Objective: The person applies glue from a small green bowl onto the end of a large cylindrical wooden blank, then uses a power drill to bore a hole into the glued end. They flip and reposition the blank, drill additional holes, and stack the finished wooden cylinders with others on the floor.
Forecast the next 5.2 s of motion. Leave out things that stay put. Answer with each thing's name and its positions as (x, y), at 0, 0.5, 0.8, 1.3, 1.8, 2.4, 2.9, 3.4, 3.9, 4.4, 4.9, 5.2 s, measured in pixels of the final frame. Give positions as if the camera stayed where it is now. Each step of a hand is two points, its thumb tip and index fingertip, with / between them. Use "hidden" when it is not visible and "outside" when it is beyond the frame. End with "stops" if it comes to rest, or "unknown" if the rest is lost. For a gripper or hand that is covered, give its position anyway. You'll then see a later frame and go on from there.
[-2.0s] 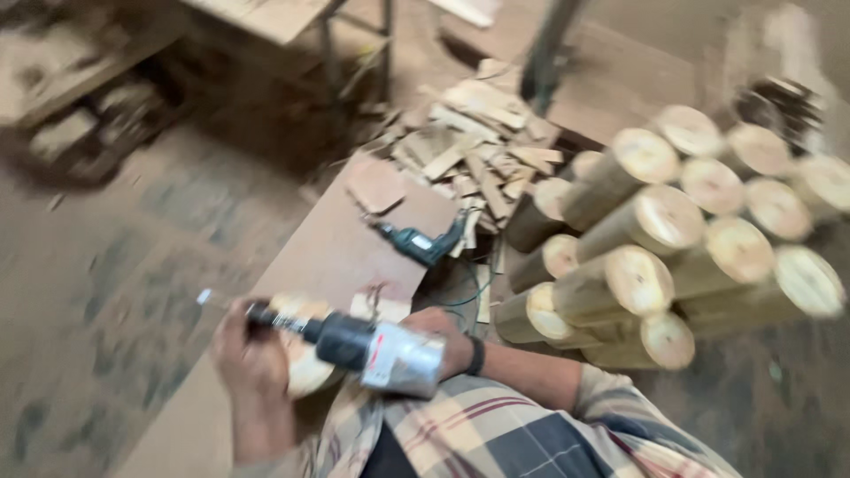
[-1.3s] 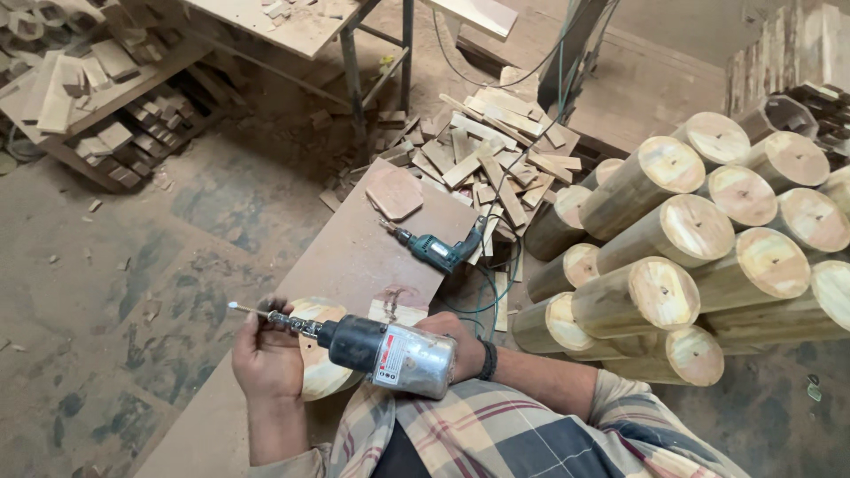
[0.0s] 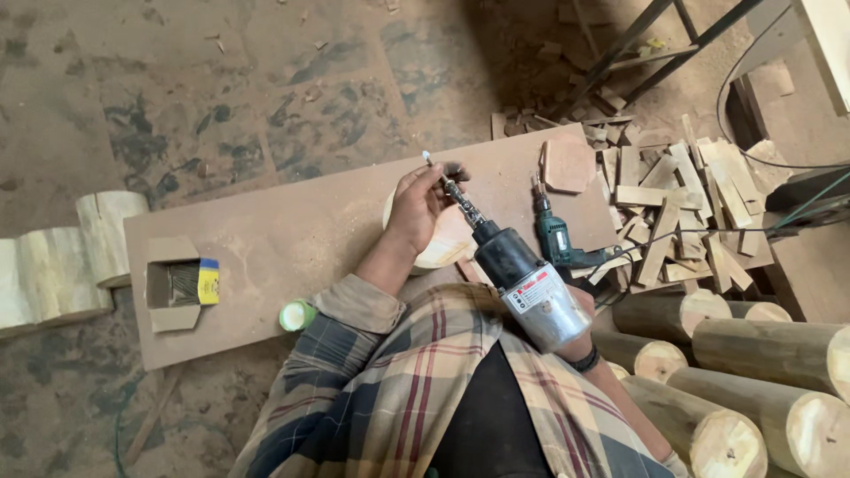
silver pneumatic impact wrench with red handle: (526, 283) (520, 280) (515, 283) (494, 303) (509, 309) (539, 273) (530, 269) (509, 219) (499, 192) (499, 219) (505, 224) (496, 219)
metal screw bolt: (430, 163) (423, 167) (420, 171) (393, 197) (407, 213) (450, 231) (451, 238) (449, 233) (425, 216) (435, 217) stops
left hand: (438, 169)/(449, 175) (430, 173)/(443, 177) (425, 183)/(438, 185) (396, 207)/(406, 207) (411, 214)/(421, 220) (454, 236)/(470, 230) (457, 244)/(471, 238) (458, 241)/(468, 240) (494, 174)/(487, 154) (548, 161)/(540, 176) (527, 176)/(513, 164) (520, 165)/(501, 158)
right hand: (521, 310)/(530, 294) (519, 314)/(527, 294) (516, 320)/(524, 297) (497, 340)/(504, 313) (520, 350)/(534, 320) (566, 301)/(559, 285) (557, 294)/(548, 285) (515, 230)/(519, 186) (528, 212)/(521, 196) (561, 244)/(551, 233) (582, 236)/(565, 227) (564, 222)/(552, 211)

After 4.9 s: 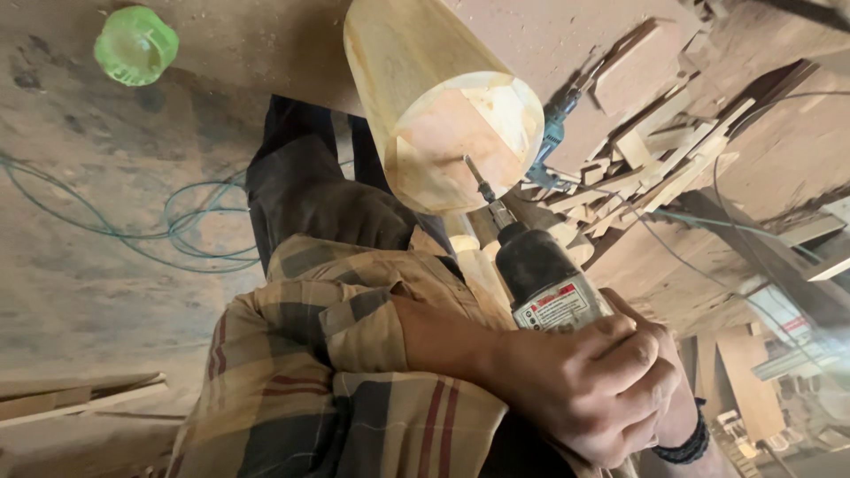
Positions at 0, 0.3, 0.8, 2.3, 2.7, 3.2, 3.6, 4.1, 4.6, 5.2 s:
silver pneumatic impact wrench with red handle: (545, 288) (543, 283) (537, 270) (520, 278) (517, 279) (519, 287) (517, 289) (515, 291) stops
metal screw bolt: (471, 166) (474, 166) (471, 169) (467, 176) (469, 177) (472, 185) (472, 189) (472, 191) (471, 189) (465, 197)
left hand: (645, 415)/(650, 377) (655, 397)/(651, 368) (644, 384)/(653, 361) (598, 370)/(614, 348) (595, 371)/(612, 353) (598, 383)/(613, 363) (587, 389)/(613, 370) (585, 384)/(604, 364) (581, 372)/(598, 353) (581, 389)/(609, 372)
right hand: (588, 356)/(583, 312) (593, 344)/(590, 288) (589, 337)/(583, 301) (566, 345)/(568, 323) (560, 352)/(564, 320) (557, 361)/(566, 326) (553, 364)/(556, 334) (544, 366)/(547, 338) (535, 368)/(545, 336) (547, 364)/(553, 340)

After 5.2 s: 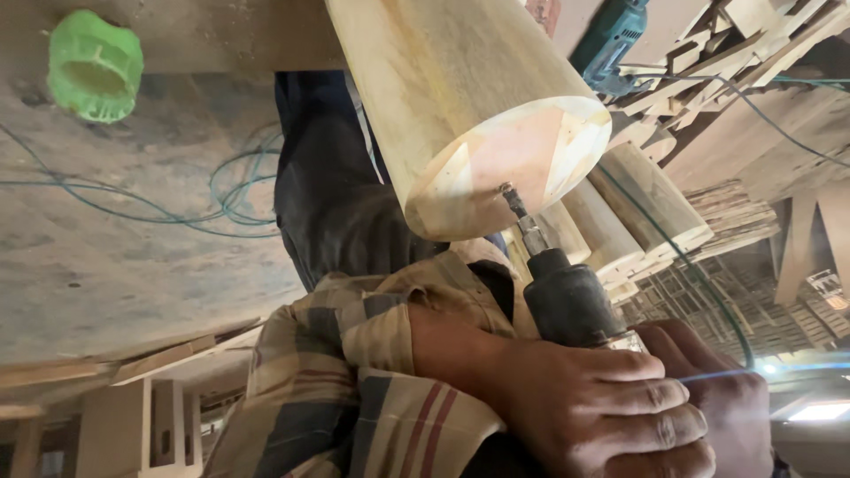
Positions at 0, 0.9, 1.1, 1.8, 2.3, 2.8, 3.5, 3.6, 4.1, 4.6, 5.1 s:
silver pneumatic impact wrench with red handle: (574, 309) (581, 310) (579, 308) (564, 309) (574, 310) (581, 297) (606, 272) (617, 283) (645, 283) (618, 261) (627, 242)
metal screw bolt: (506, 190) (507, 189) (506, 187) (517, 189) (504, 192) (522, 270) hidden hidden hidden hidden hidden
left hand: (672, 468)/(710, 453) (667, 462)/(713, 450) (668, 453)/(708, 441) (665, 440)/(690, 430) (659, 448)/(687, 433) (650, 430)/(678, 387) (573, 314)/(615, 261) (584, 337)/(645, 293) (694, 351)/(713, 320) (668, 375)/(699, 342) (657, 352)/(682, 282)
right hand: (624, 388)/(630, 354) (639, 376)/(640, 333) (633, 377)/(628, 339) (618, 376)/(615, 330) (629, 372)/(629, 331) (610, 337)/(628, 294) (577, 334)/(665, 295) (583, 335)/(656, 296) (593, 320)/(641, 286) (578, 268)/(583, 226) (577, 269)/(585, 238)

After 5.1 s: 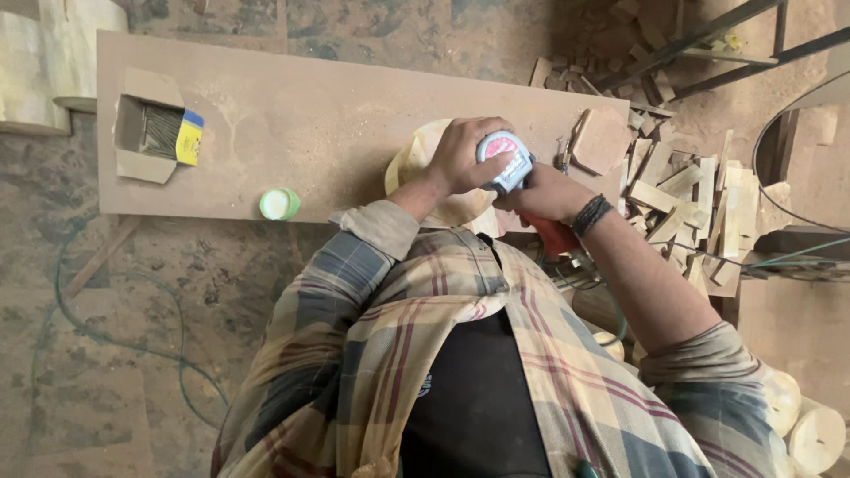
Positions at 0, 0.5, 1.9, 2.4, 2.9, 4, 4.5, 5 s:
silver pneumatic impact wrench with red handle: (505, 163) (527, 165) (522, 156) (535, 149) stops
large wooden cylinder blank: (436, 179) (436, 179) hidden hidden (471, 107) (478, 185) stops
octagonal wooden block with pale stripe: (491, 222) (491, 222) (491, 222) (483, 215) (495, 220) (533, 198) (530, 196) (532, 203)
left hand: (509, 160)/(509, 136) (534, 167)/(533, 136) unknown
right hand: (499, 203)/(506, 201) (522, 206)/(524, 199) (508, 169)/(526, 163) (492, 200)/(513, 212) (505, 197)/(507, 194) (554, 214)/(570, 205) (558, 207)/(572, 190) (557, 205)/(576, 198)

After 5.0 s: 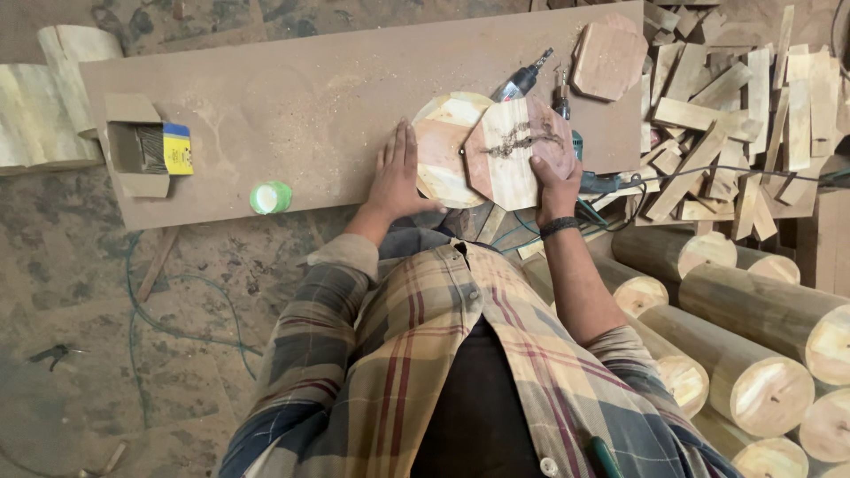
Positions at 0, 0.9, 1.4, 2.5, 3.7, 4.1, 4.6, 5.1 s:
large wooden cylinder blank: (448, 149) (449, 145) (442, 148) (440, 153) (440, 172) (415, 177) (390, 174) (396, 147)
octagonal wooden block with pale stripe: (519, 150) (523, 150) (515, 143) (510, 143) (541, 228) (486, 160) (450, 133) (450, 133)
left hand: (447, 212)/(411, 121) (452, 208)/(410, 116) (447, 204)/(399, 113) (453, 210)/(397, 119) (440, 179)/(433, 180) (401, 209)/(396, 213) (378, 201)/(374, 207) (391, 156)/(379, 166)
right hand: (534, 150)/(560, 136) (547, 141)/(571, 128) (546, 115)/(600, 101) (532, 129)/(555, 118) (538, 236)/(563, 221) (495, 155)/(506, 142) (492, 216)/(502, 209) (511, 267)/(513, 271)

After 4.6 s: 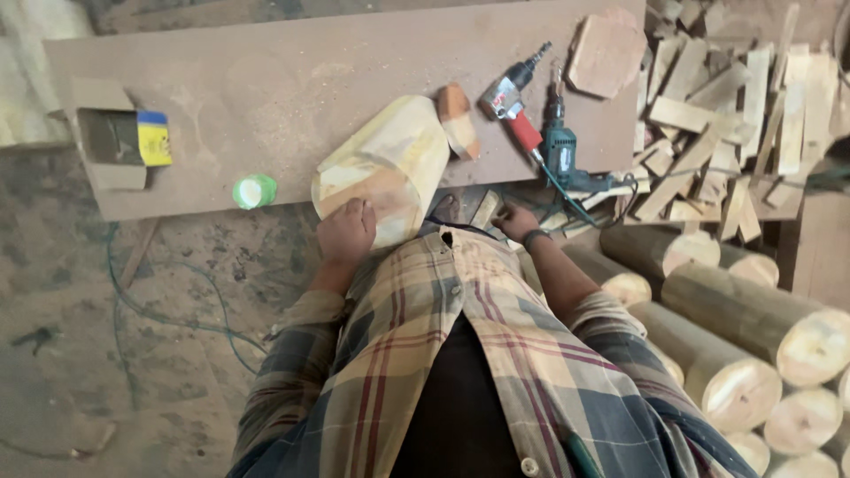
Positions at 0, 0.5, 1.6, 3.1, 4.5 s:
large wooden cylinder blank: (380, 175) (387, 147) (456, 307) outside outside
left hand: (367, 203)/(362, 209) (381, 157)/(368, 166) (452, 331)/(444, 316) outside outside
right hand: (483, 217)/(493, 210) (500, 270)/(502, 273) (446, 419)/(452, 415) outside outside

